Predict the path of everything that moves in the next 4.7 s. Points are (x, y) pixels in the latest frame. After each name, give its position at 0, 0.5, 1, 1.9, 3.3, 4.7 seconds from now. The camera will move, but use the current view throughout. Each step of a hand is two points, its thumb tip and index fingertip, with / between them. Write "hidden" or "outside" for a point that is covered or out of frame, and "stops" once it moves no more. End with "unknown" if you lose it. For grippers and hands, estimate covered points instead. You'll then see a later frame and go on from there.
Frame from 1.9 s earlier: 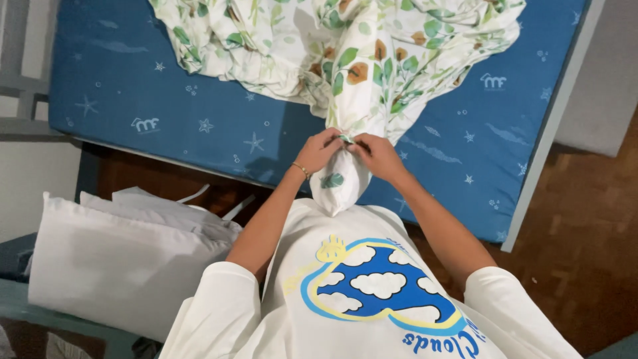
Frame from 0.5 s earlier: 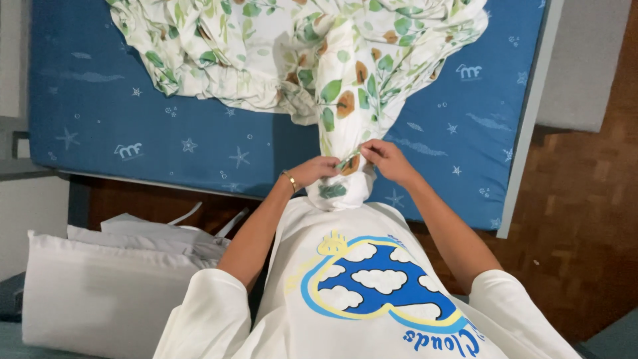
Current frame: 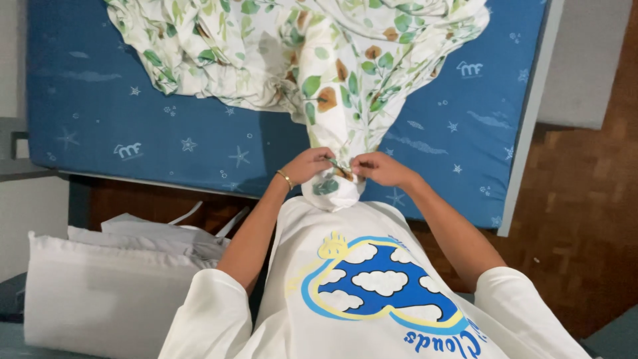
pillow in leaf-print pillowcase: (329, 110) (328, 108) (329, 107) (322, 107) (328, 110) (336, 134)
left hand: (332, 167)/(333, 163) (332, 169)/(329, 161) (332, 188)/(330, 181) (323, 137)/(319, 139) (328, 144)/(330, 144) (301, 146)/(293, 144)
right hand: (355, 171)/(355, 174) (356, 162)/(355, 162) (356, 163)/(352, 145) (348, 175)/(348, 171) (360, 146)/(354, 144) (337, 149)/(335, 143)

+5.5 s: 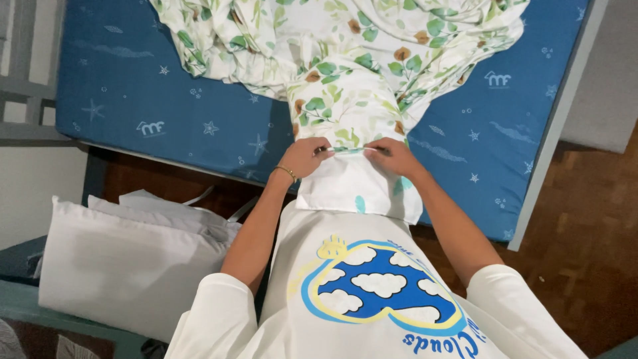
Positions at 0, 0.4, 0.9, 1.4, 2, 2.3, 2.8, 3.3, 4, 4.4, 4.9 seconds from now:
pillow in leaf-print pillowcase: (349, 132) (347, 133) (347, 135) (343, 128) (340, 125) (341, 127) (341, 126) (340, 124) (340, 127) (344, 122) (365, 90)
left hand: (331, 155)/(329, 149) (333, 156)/(333, 150) (329, 157)/(329, 153) (336, 164)/(338, 161) (341, 171)/(340, 168) (355, 169)/(352, 169) (355, 172)/(352, 173) (345, 177)/(346, 177) (348, 189)/(346, 187) (344, 180)/(338, 178) (335, 164)/(334, 141)
right hand: (367, 155)/(366, 148) (374, 147)/(373, 145) (368, 165)/(368, 164) (374, 167)/(373, 167) (364, 178)/(365, 178) (367, 164)/(365, 163) (387, 169)/(382, 164) (378, 177)/(376, 173) (400, 144)/(407, 144) (397, 145)/(400, 145) (373, 111)/(384, 100)

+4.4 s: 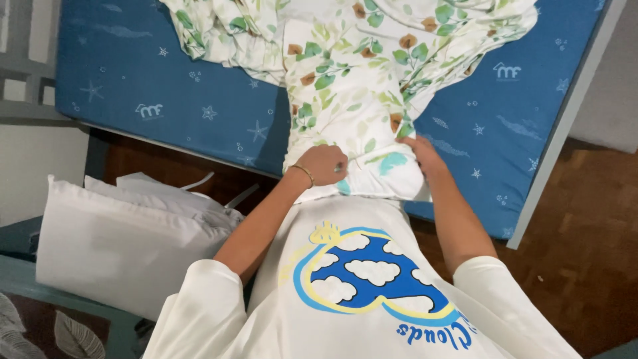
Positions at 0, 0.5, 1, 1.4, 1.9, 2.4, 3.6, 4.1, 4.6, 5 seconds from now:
pillow in leaf-print pillowcase: (347, 115) (370, 81) (359, 86) (343, 86) (353, 85) (344, 92) (341, 93) (337, 95) (338, 93) (344, 89)
left hand: (345, 173)/(339, 170) (337, 157)/(336, 133) (358, 154)/(357, 134) (345, 142)/(344, 135) (345, 129)/(344, 127) (351, 151)/(349, 149) (346, 148)/(347, 144) (341, 145)/(338, 147) (356, 146)/(354, 135) (361, 128)/(365, 127)
right hand: (399, 140)/(403, 140) (377, 103)/(388, 91) (357, 133)/(369, 126) (365, 149)/(363, 128) (364, 141)/(366, 132) (358, 158)/(360, 159) (374, 156)/(368, 144) (363, 164)/(360, 155) (374, 155)/(376, 149) (382, 148)/(384, 142)

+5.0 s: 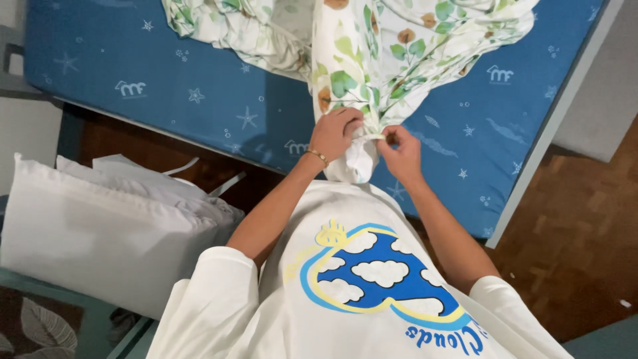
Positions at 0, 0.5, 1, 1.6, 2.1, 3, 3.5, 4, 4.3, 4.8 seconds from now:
pillow in leaf-print pillowcase: (345, 80) (347, 88) (351, 96) (350, 103) (350, 104) (356, 113) (357, 118) (357, 126) (356, 123) (352, 118)
left hand: (360, 121)/(365, 120) (360, 134)/(362, 132) (353, 161)/(355, 161) (354, 178)/(356, 179) (360, 176)/(362, 175) (366, 184)/(366, 182) (350, 131)/(351, 115) (353, 133)/(350, 116) (350, 123)/(353, 117) (354, 89)/(354, 63)
right hand: (380, 143)/(382, 137) (374, 156)/(366, 145) (370, 164)/(361, 155) (371, 145)/(374, 149) (362, 140)/(371, 145) (368, 129)/(371, 130) (370, 135)/(372, 138) (365, 160)/(367, 161) (365, 157)/(366, 159) (363, 143)/(364, 145)

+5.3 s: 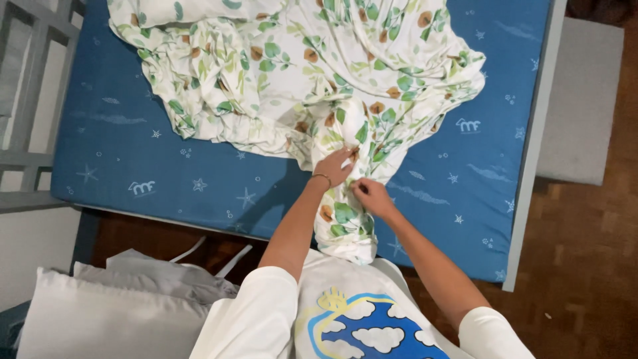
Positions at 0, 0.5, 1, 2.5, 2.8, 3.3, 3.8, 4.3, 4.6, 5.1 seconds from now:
pillow in leaf-print pillowcase: (344, 182) (343, 176) (347, 179) (348, 170) (348, 165) (349, 166) (348, 169) stops
left hand: (352, 165)/(351, 151) (352, 169)/(351, 148) (352, 164)/(351, 162) (343, 161)/(343, 162) (342, 166)/(339, 164) (339, 174)/(338, 177) (341, 186)/(342, 186) (346, 197)/(346, 196) (345, 197)/(347, 195) (341, 184)/(341, 185)
right hand: (353, 190)/(354, 190) (349, 141)/(352, 117) (347, 145)/(363, 129) (369, 171)/(376, 176) (364, 180)/(368, 181) (362, 169)/(367, 170) (369, 172)/(372, 176) (368, 168)/(378, 173) (372, 166)/(380, 174) (373, 164)/(375, 169)

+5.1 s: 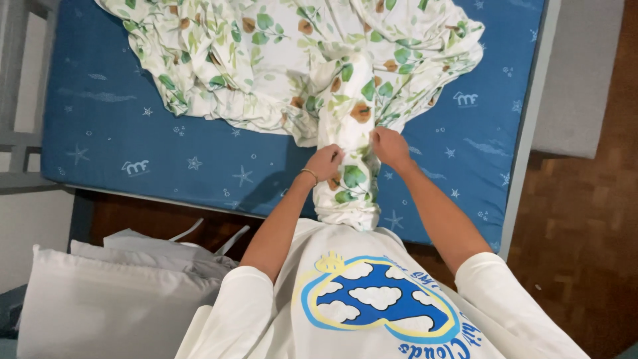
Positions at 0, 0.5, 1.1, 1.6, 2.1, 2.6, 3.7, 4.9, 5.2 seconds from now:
pillow in leaf-print pillowcase: (347, 143) (351, 143) (352, 147) (350, 144) (341, 132) (336, 109) (346, 149) (339, 147) (343, 143)
left hand: (342, 156)/(342, 157) (345, 180)/(346, 180) (350, 183)/(350, 185) (348, 174)/(347, 173) (324, 199)/(328, 172) (316, 175)/(308, 152) (359, 171)/(355, 171) (314, 193)/(306, 190) (306, 184)/(305, 190)
right hand: (375, 134)/(377, 141) (365, 141)/(371, 144) (370, 148)/(373, 150) (350, 179)/(371, 157) (359, 163)/(361, 143) (375, 131)/(385, 116) (371, 172)/(365, 167) (358, 200)/(356, 199) (349, 193)/(351, 184)

